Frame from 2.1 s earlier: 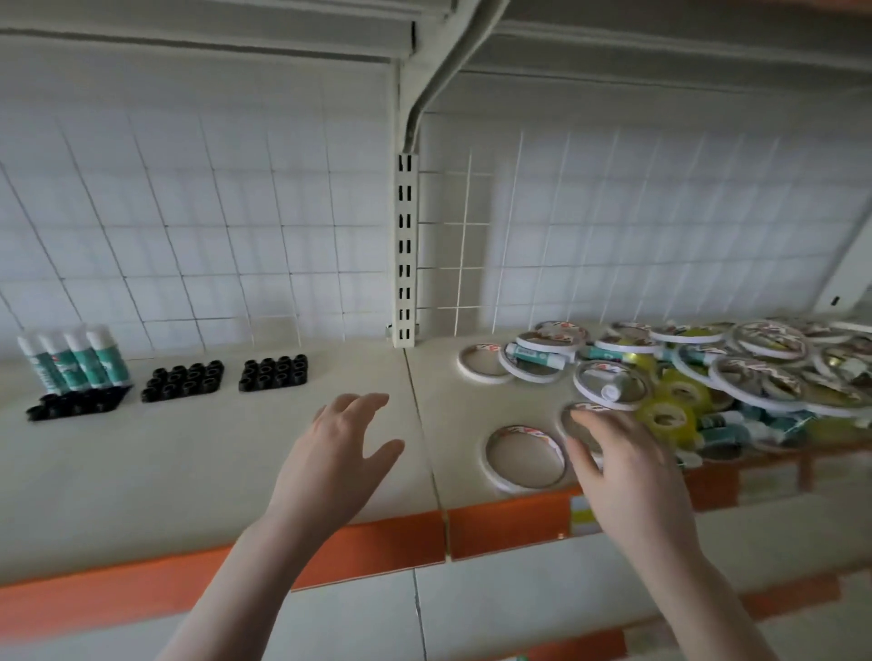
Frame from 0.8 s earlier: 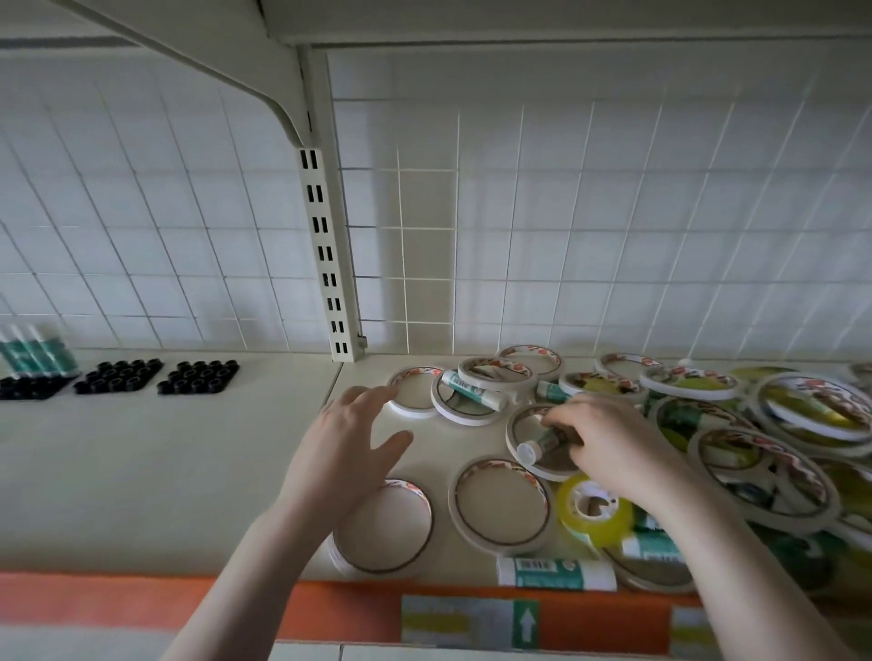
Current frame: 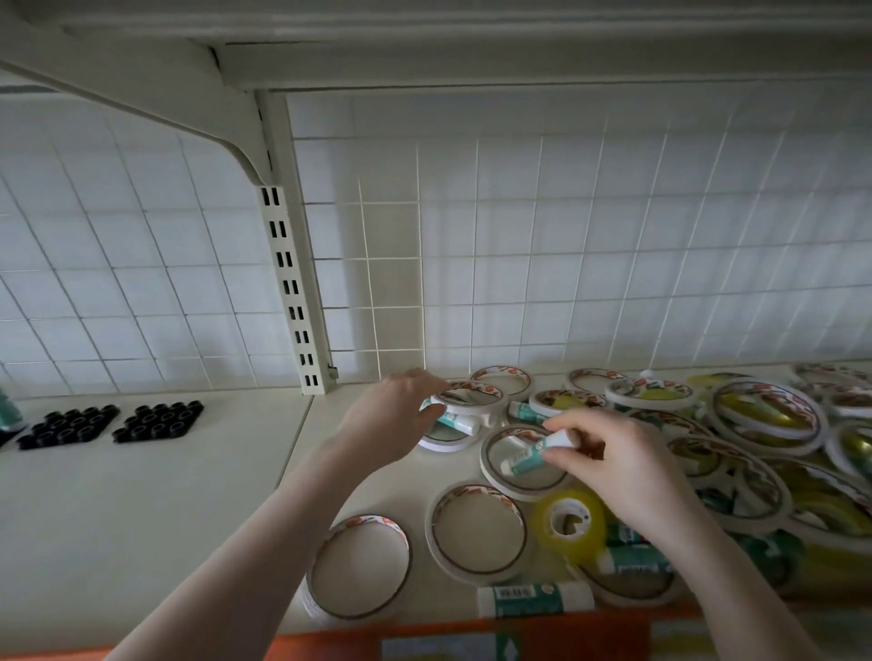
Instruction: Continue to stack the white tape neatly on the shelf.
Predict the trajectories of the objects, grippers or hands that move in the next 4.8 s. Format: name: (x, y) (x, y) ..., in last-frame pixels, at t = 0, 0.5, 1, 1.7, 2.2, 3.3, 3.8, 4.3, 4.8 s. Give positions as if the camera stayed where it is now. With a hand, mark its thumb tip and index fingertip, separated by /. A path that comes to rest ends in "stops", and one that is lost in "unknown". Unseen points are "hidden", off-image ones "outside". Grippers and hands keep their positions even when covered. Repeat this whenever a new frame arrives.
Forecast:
green and white glue stick: (541, 451) (567, 459) (478, 440) outside outside outside outside outside outside
white tape roll: (467, 395) (472, 394) (349, 400) outside outside outside outside outside outside
left hand: (443, 395)/(451, 374) (473, 411)/(474, 410) (354, 446)/(358, 433) outside outside outside outside outside outside
right hand: (541, 457)/(539, 425) (563, 455)/(565, 416) (472, 431)/(479, 411) outside outside outside outside outside outside

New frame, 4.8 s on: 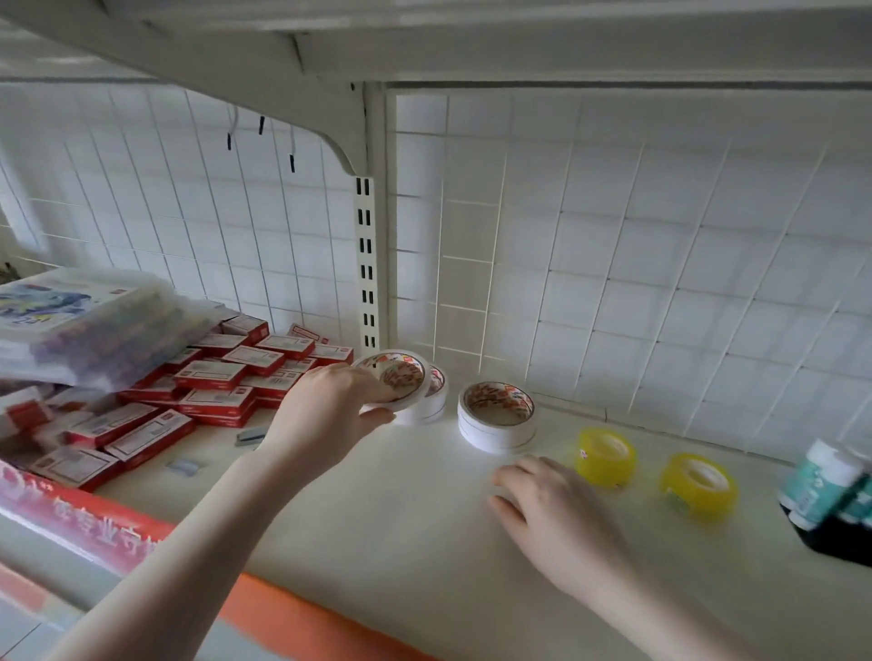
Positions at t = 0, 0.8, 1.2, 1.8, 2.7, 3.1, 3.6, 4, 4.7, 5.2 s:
white tape roll: (391, 379) (415, 374) stops
left hand: (394, 408)/(399, 392) (413, 394)/(414, 389) (412, 401)/(417, 392) (414, 400)/(419, 392) (412, 400)/(423, 390) (412, 398)/(424, 374) (558, 536)/(549, 490) outside outside unknown
right hand: (499, 506)/(506, 511) (491, 481)/(491, 494) (490, 481)/(492, 494) (489, 482)/(491, 496) (489, 482)/(492, 497) (513, 493)/(526, 508) (842, 632)/(858, 602) outside unknown

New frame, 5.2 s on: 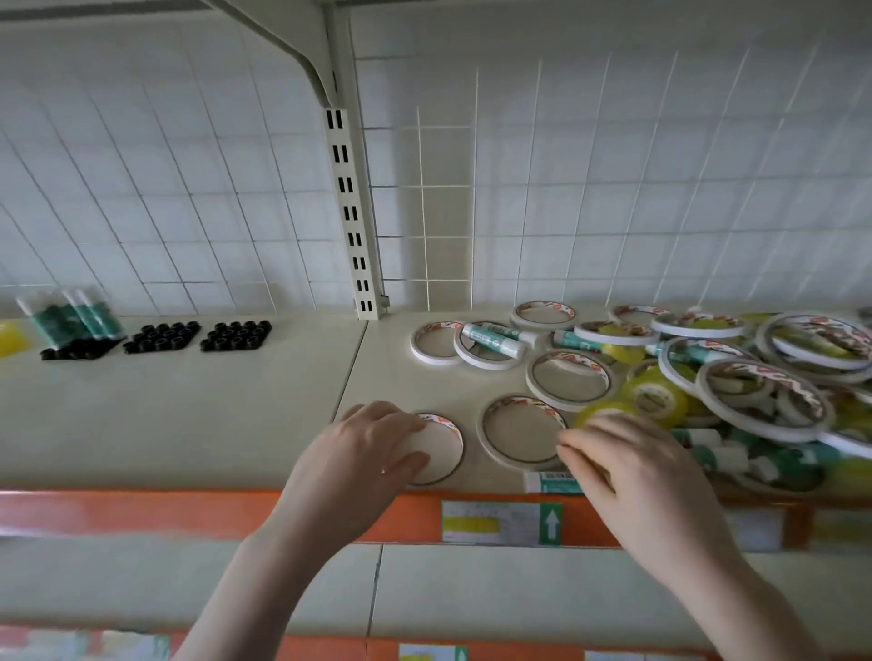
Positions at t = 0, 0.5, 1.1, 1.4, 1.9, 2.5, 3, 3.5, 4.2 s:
white tape roll: (422, 448) (421, 446) (398, 425) (384, 420) (357, 411) (154, 415) outside outside outside
white tape roll: (523, 432) (523, 432) (521, 427) (520, 423) (484, 413) (324, 392) outside outside outside
left hand: (424, 451)/(428, 421) (467, 463)/(451, 439) (420, 441)/(417, 436) (405, 432)/(400, 429) (372, 425)/(367, 421) (158, 449)/(155, 444) outside outside outside
right hand: (567, 453)/(567, 449) (547, 446)/(548, 450) (498, 475)/(520, 476) (518, 485)/(514, 475) (477, 441)/(478, 447) (307, 437)/(306, 440) outside outside outside

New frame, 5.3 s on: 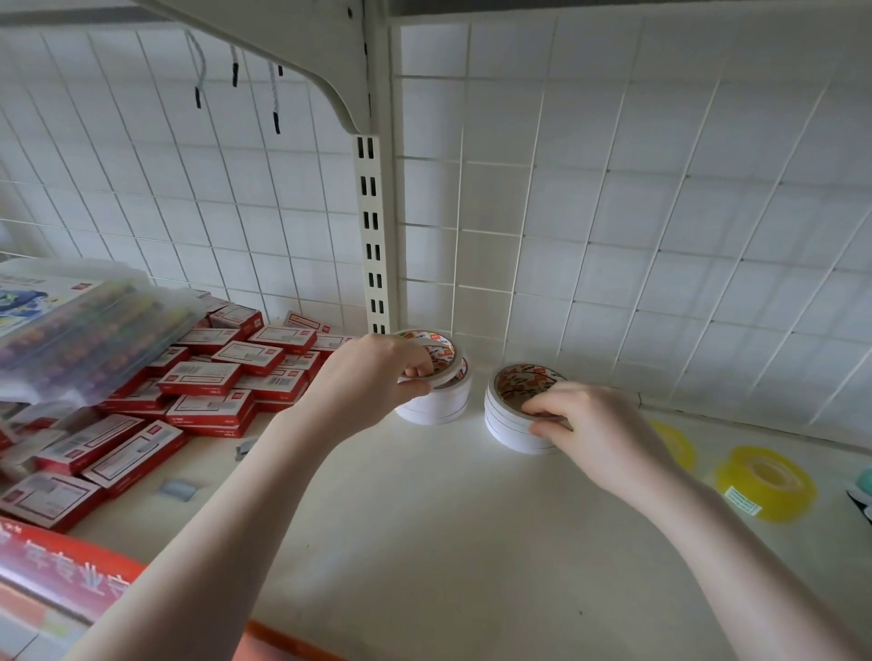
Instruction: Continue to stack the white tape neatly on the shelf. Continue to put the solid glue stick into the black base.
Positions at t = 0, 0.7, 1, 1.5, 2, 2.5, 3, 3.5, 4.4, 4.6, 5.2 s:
left hand: (427, 381)/(426, 374) (441, 385)/(438, 386) (442, 386)/(437, 387) (454, 432)/(447, 385) (648, 598)/(629, 524) outside outside outside outside outside outside
right hand: (534, 421)/(522, 412) (532, 416)/(520, 410) (531, 414)/(524, 411) (648, 447)/(664, 430) outside outside unknown

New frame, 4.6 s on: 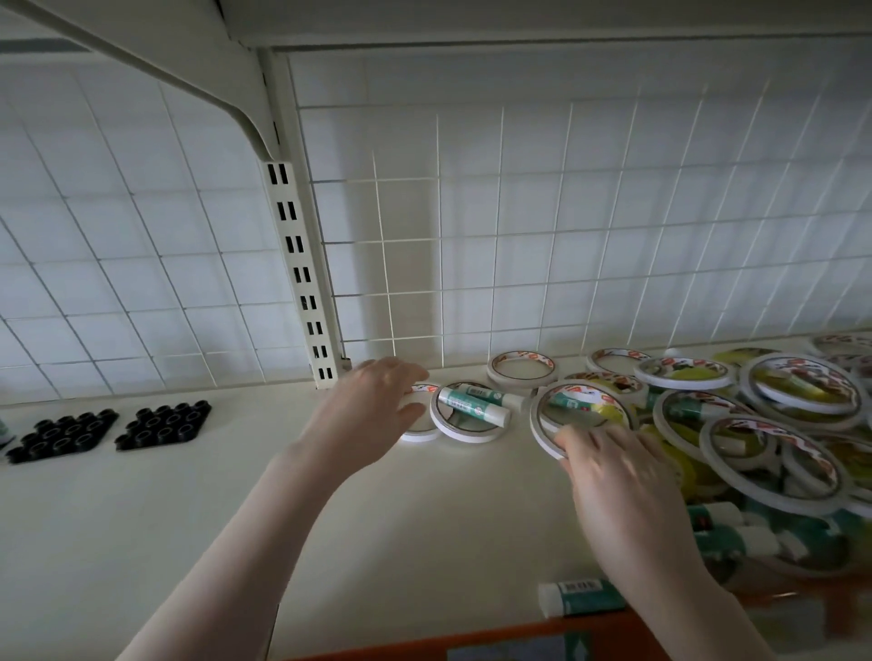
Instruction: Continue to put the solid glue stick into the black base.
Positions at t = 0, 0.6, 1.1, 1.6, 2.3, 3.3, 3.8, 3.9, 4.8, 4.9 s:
white tape roll: (582, 420) (612, 422) (605, 418) (551, 408) (267, 450) (93, 416) (89, 411) (96, 412) (102, 419) (101, 419)
green and white glue stick: (474, 406) (492, 417) (491, 409) (434, 378) (13, 498) outside outside outside outside outside
left hand: (423, 394)/(428, 363) (486, 420)/(510, 409) (487, 421)/(495, 409) (445, 382)/(445, 361) outside outside outside outside outside outside
right hand: (589, 491)/(581, 470) (627, 491)/(612, 469) (614, 489)/(605, 467) (566, 472)/(559, 454) (254, 526)/(229, 523) (64, 479)/(18, 474) (61, 470)/(9, 463) (66, 468)/(15, 463) (67, 468)/(26, 464) (65, 468)/(24, 465)

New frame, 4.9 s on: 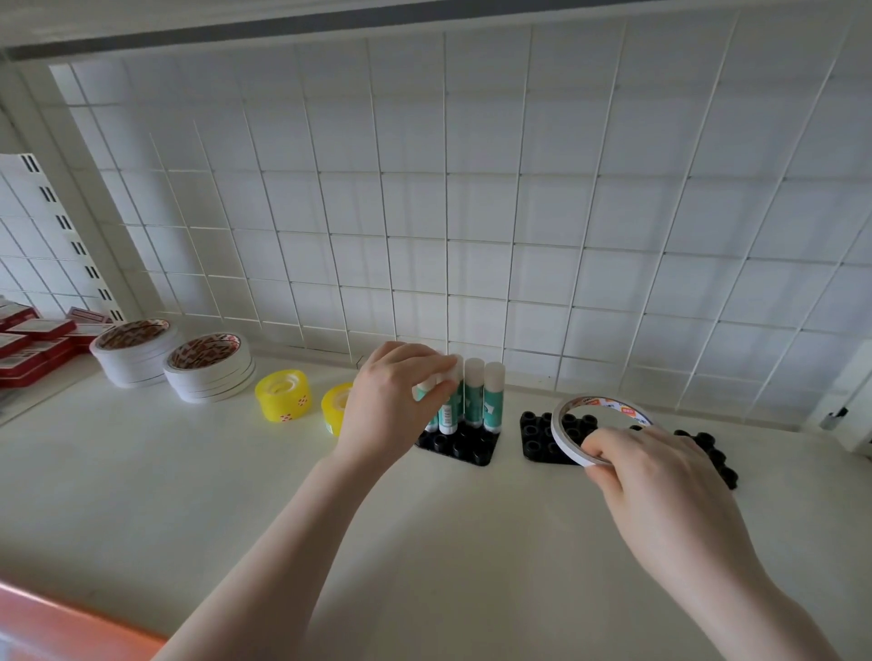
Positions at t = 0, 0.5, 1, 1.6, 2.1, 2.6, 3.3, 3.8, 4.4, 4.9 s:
white tape roll: (604, 431) (598, 438) (603, 437) (493, 394) (184, 349) (114, 323) (115, 331) stops
left hand: (450, 375)/(452, 361) (451, 383)/(452, 367) (453, 381)/(451, 366) (328, 397)/(326, 381) (48, 419)/(40, 400) (14, 420)/(11, 404) (20, 417)/(19, 401) (20, 419)/(21, 402) stops
right hand: (611, 488)/(612, 483) (609, 500)/(606, 492) (605, 499)/(609, 494) (491, 445)/(491, 449) (189, 400)/(168, 390) (110, 344)/(106, 339) (116, 346)/(113, 341) (117, 347)/(110, 345) (116, 349)/(109, 342) (117, 355)/(103, 347)

